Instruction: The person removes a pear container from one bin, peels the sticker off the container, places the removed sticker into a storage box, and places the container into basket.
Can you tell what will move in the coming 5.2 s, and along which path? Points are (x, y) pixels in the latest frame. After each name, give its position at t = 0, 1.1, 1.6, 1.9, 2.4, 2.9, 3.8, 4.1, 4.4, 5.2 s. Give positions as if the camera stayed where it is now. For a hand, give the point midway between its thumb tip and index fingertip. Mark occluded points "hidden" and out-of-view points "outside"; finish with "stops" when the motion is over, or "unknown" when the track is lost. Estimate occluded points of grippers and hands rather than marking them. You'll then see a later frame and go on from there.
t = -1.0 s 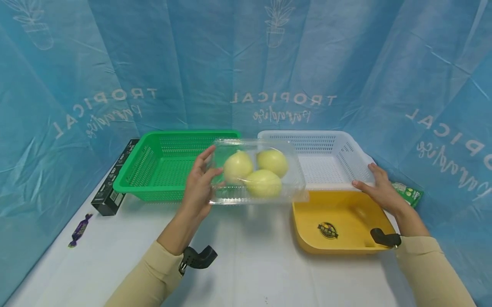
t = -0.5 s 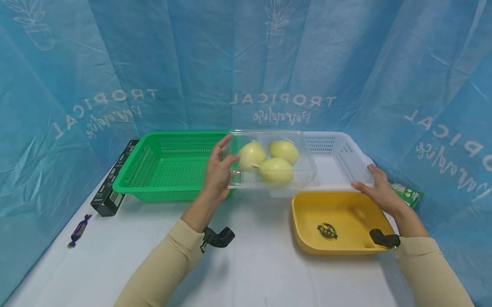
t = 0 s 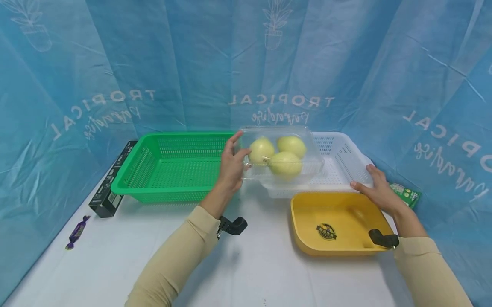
clear plastic container of pears: (280, 153) (298, 160) (302, 164) (302, 164) (305, 166) stops
left hand: (242, 140) (273, 141) (279, 145) (277, 146) (278, 150) (278, 153) (278, 159) (277, 158) (278, 157) (280, 164)

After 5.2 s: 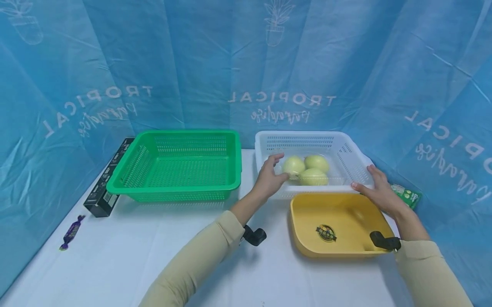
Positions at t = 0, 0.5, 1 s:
left hand: (280, 164) (277, 169) (272, 173)

